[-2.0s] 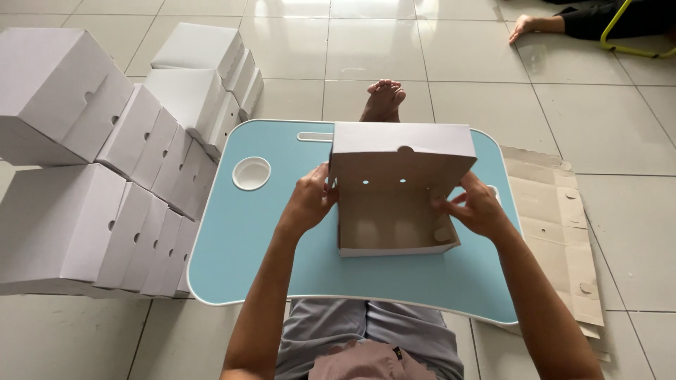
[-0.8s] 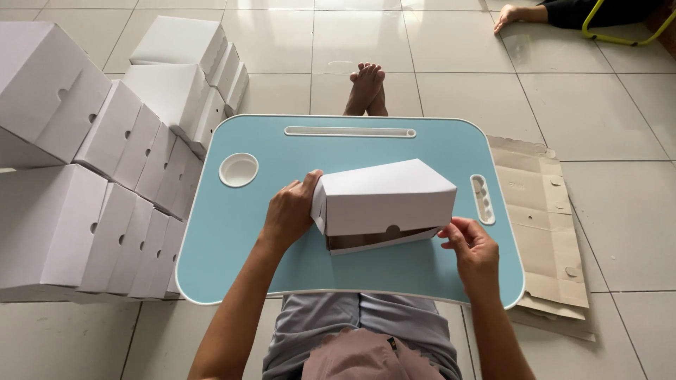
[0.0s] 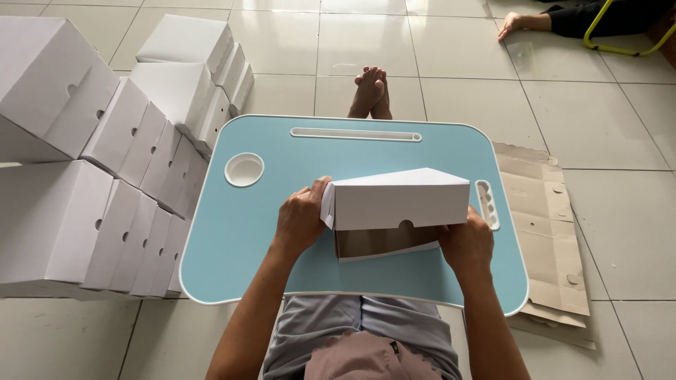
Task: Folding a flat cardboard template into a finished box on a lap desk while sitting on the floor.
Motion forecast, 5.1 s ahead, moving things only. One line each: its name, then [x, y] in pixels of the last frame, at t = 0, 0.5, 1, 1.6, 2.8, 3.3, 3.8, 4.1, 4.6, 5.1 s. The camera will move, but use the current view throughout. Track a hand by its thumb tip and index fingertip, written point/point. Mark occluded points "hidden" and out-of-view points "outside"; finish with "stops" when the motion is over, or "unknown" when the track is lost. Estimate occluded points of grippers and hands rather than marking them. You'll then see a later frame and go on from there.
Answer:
white cardboard box: [395, 211] [395, 212] [395, 206] [395, 213] [388, 207] [389, 209] [382, 203] [377, 203] [375, 199] [376, 197]
left hand: [323, 207]/[328, 179] [321, 210]/[329, 178] [322, 204]/[331, 176] [304, 222]/[318, 177] [344, 247]/[340, 217] [354, 248]/[342, 220] [349, 243]/[337, 215] [365, 233]/[373, 215] [434, 232]/[440, 211] [445, 221]/[442, 193]
right hand: [440, 222]/[453, 223] [448, 211]/[450, 181] [450, 194]/[443, 164] [448, 204]/[442, 172] [455, 230]/[454, 202] [451, 234]/[447, 231] [447, 237]/[454, 212] [444, 240]/[452, 212] [443, 246]/[449, 218] [449, 246]/[459, 218]

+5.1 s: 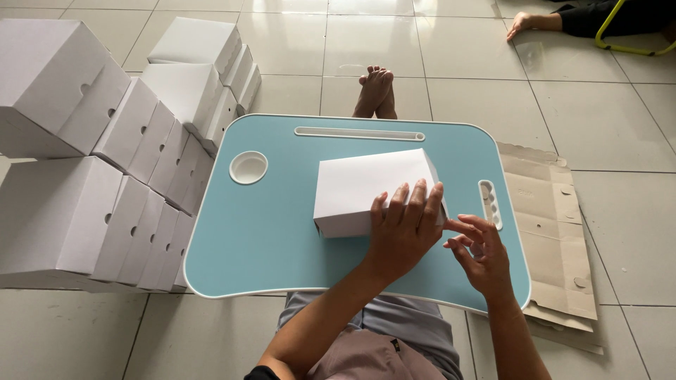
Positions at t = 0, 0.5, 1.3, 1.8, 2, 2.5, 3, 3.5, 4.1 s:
white cardboard box: [377, 194] [378, 199] [383, 202] [382, 201] [384, 200] [386, 209] [389, 206] [390, 198] [379, 186]
left hand: [445, 218]/[441, 190] [438, 227]/[443, 203] [447, 238]/[453, 209] [448, 230]/[459, 206] [449, 231]/[461, 207] [449, 251]/[464, 233] [424, 261]/[437, 242] [416, 265]/[429, 236] [354, 264]/[365, 254]
right hand: [449, 244]/[460, 216] [453, 239]/[457, 214] [442, 238]/[448, 212] [443, 238]/[443, 227] [443, 238]/[442, 230] [451, 234]/[449, 228] [449, 234]/[448, 230] [445, 234]/[450, 237] [457, 227]/[452, 227]

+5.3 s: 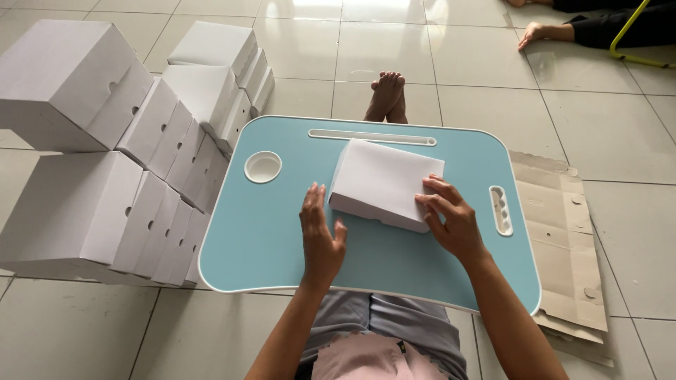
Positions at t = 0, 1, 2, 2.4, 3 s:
white cardboard box: [387, 185] [402, 173] [234, 234] [41, 272] [33, 209]
left hand: [336, 223]/[323, 185] [382, 188]/[367, 161] [231, 282]/[189, 264] [89, 322]/[18, 348] [82, 236]/outside
right hand: [427, 205]/[416, 198] [435, 190]/[440, 170] [293, 212]/[279, 197] [276, 234]/[262, 214] [279, 241]/[263, 229]

